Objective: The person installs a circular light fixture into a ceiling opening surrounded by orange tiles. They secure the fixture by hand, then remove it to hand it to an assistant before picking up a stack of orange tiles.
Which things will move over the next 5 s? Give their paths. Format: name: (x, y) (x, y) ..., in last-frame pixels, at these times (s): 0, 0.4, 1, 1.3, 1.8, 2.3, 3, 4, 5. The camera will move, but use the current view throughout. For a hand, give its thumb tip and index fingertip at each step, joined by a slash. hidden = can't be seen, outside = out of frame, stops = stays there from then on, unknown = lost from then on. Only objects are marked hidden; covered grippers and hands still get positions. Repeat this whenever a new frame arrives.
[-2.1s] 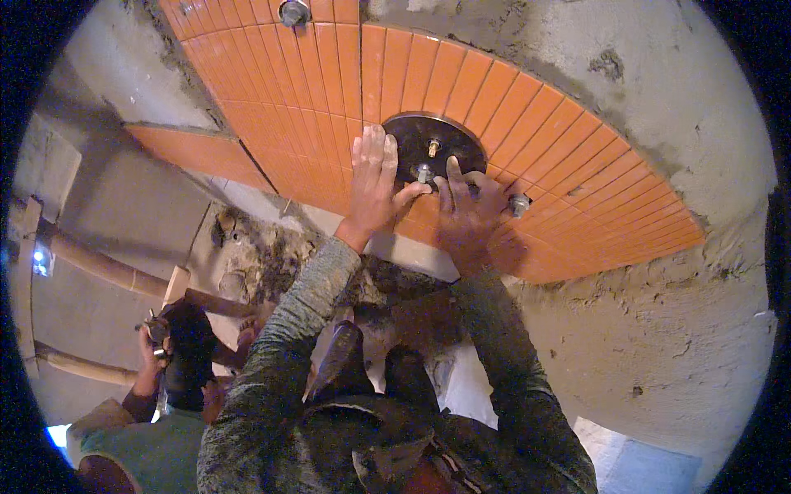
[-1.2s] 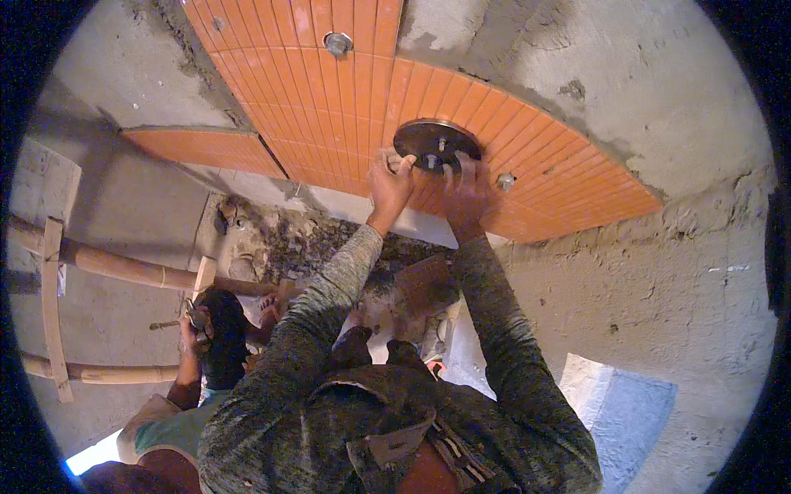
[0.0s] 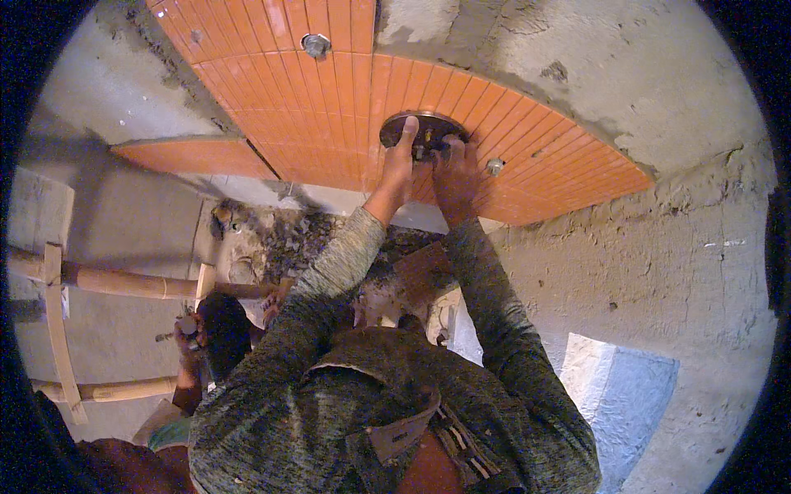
left hand: (410, 119)/(424, 129) (408, 126)/(421, 133) (412, 116)/(424, 124) (407, 126)/(423, 135) (413, 114)/(424, 120) (410, 130)/(421, 135) (387, 120)/(420, 126) (395, 120)/(418, 125) (392, 114)/(424, 127)
right hand: (436, 155)/(448, 140) (434, 160)/(440, 152) (436, 155)/(441, 148) (435, 165)/(435, 161) (437, 156)/(441, 153) (439, 169)/(446, 171) (437, 159)/(472, 150) (439, 159)/(473, 148) (439, 154)/(472, 141)

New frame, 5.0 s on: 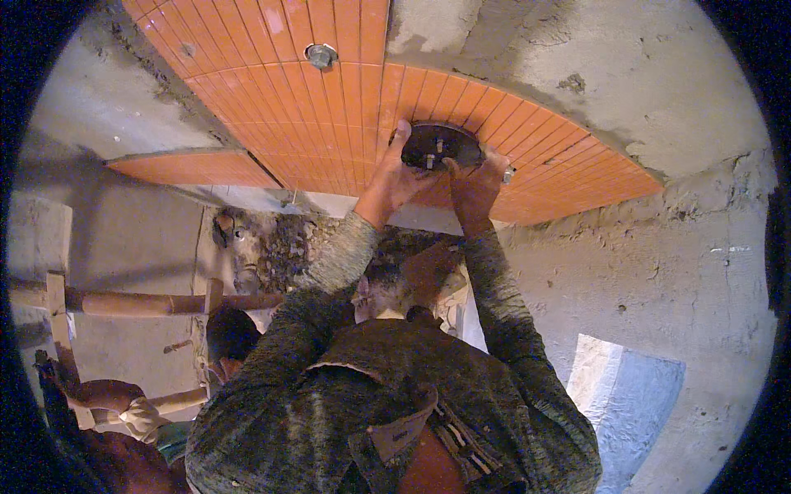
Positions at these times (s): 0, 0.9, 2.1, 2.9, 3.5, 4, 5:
chrome valve knob: hidden hidden hidden hidden hidden (240, 339) (380, 309)
left hand: (400, 121)/(432, 132) (391, 126)/(418, 130) (375, 162)/(370, 166) (222, 272)/(225, 263) (251, 314)/(270, 287) (216, 367)/(214, 337) (358, 286)/(362, 271)
right hand: (447, 160)/(481, 146) (450, 161)/(480, 150) (451, 184)/(463, 177) (455, 324)/(456, 318) (460, 329)/(461, 324) (453, 318)/(453, 311) (395, 300)/(384, 302)

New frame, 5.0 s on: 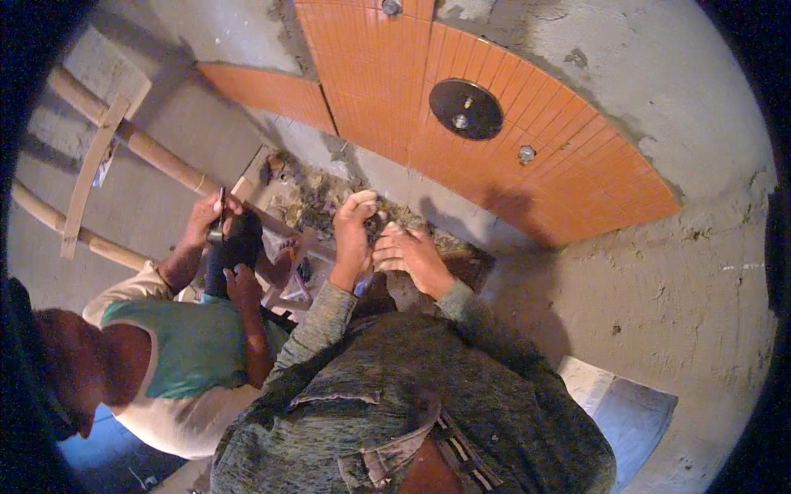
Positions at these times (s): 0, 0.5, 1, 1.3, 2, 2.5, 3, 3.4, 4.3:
chrome cylindrical sleeve: (372, 224) (442, 180) (475, 129) (482, 126) (483, 124) (479, 120) (478, 118) (477, 117) (476, 124)
chrome valve knob: (376, 235) (439, 196) (484, 141) (484, 139) (484, 143) (484, 140) (478, 135) stops
left hand: (365, 204)/(374, 194) (439, 153)/(453, 161) (455, 140)/(458, 145) (460, 135)/(461, 136) (473, 129)/(474, 138) (472, 124)/(470, 134) (474, 125)/(471, 139) (471, 117)/(472, 131) (476, 126)/(478, 141)
right hand: (392, 229)/(382, 233) (436, 192)/(436, 181) (465, 134)/(491, 129) (463, 129)/(489, 126) (466, 123)/(488, 130) (469, 129)/(487, 128) (470, 123)/(487, 123) (471, 126)/(486, 123) (467, 130)/(480, 123)

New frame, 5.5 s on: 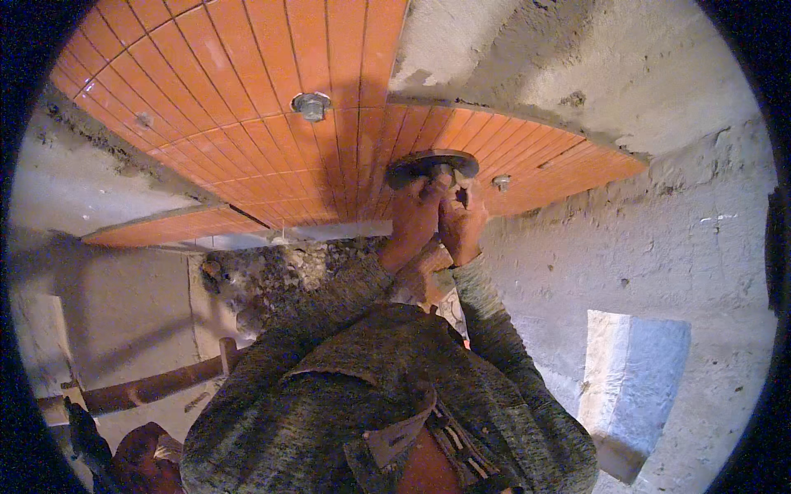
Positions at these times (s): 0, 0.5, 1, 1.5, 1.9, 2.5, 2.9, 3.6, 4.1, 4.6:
left hand: (444, 179)/(438, 193) (426, 174)/(442, 179) (430, 172)/(430, 185) (433, 171)/(432, 182) (419, 174)/(432, 174) (439, 171)/(438, 178) (456, 178)/(423, 179) (439, 171)/(415, 170) (440, 167)/(428, 176) (420, 174)/(432, 170)
right hand: (441, 189)/(451, 177) (440, 190)/(452, 172) (442, 181)/(436, 182) (442, 174)/(432, 181) (430, 177)/(435, 181) (459, 164)/(432, 179) (448, 169)/(428, 167) (450, 167)/(428, 163) (449, 165)/(437, 161) (425, 171)/(431, 180)

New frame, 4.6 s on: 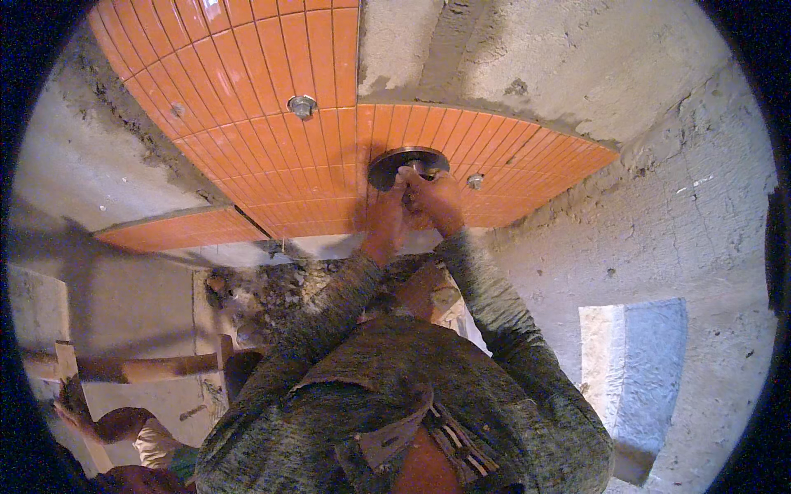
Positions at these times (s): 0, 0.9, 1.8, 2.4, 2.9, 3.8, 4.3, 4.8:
chrome valve knob: hidden hidden hidden (535, 126) (546, 121) (460, 194) (418, 177) (411, 174)
left hand: (403, 177)/(415, 174) (388, 128)/(383, 94) (365, 116)/(369, 99) (355, 118)/(363, 97) (356, 119)/(364, 99) (359, 107)/(371, 89) (359, 105)/(370, 90) (364, 111)/(373, 91)
right hand: (408, 174)/(414, 184) (499, 135)/(512, 116) (499, 131)/(511, 111) (535, 129)/(532, 119) (541, 132)/(538, 116) (443, 190)/(440, 185) (414, 168)/(406, 174) (414, 162)/(405, 166)

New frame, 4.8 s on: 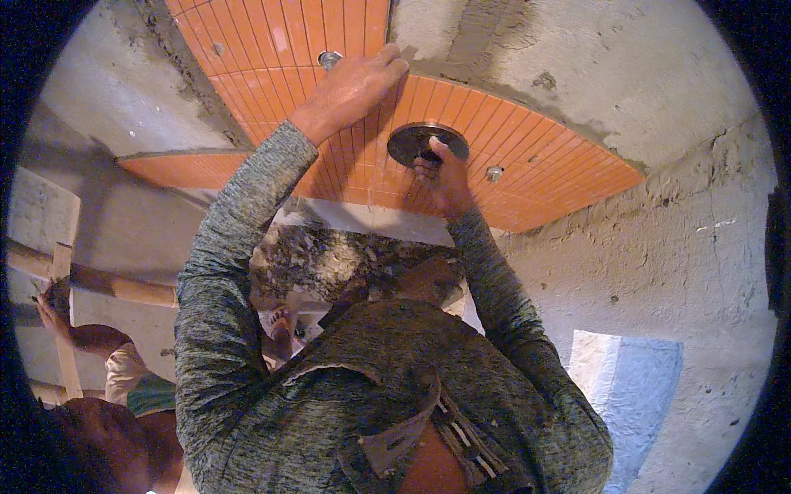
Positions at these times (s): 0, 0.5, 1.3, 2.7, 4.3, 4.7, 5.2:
chrome valve knob: (429, 152) (435, 151) (435, 153) (440, 153) (331, 305) (279, 306) (270, 334)
left hand: (388, 78)/(401, 62) (389, 81)/(394, 68) (389, 80)/(394, 67) (387, 81)/(391, 67) (314, 336)/(309, 336) (292, 335)/(294, 327) (274, 348)/(270, 333)
right hand: (434, 140)/(425, 144) (443, 150)/(428, 152) (450, 150)/(422, 143) (421, 145)/(430, 159) (322, 316)/(320, 310) (285, 327)/(271, 294) (279, 328)/(242, 314)

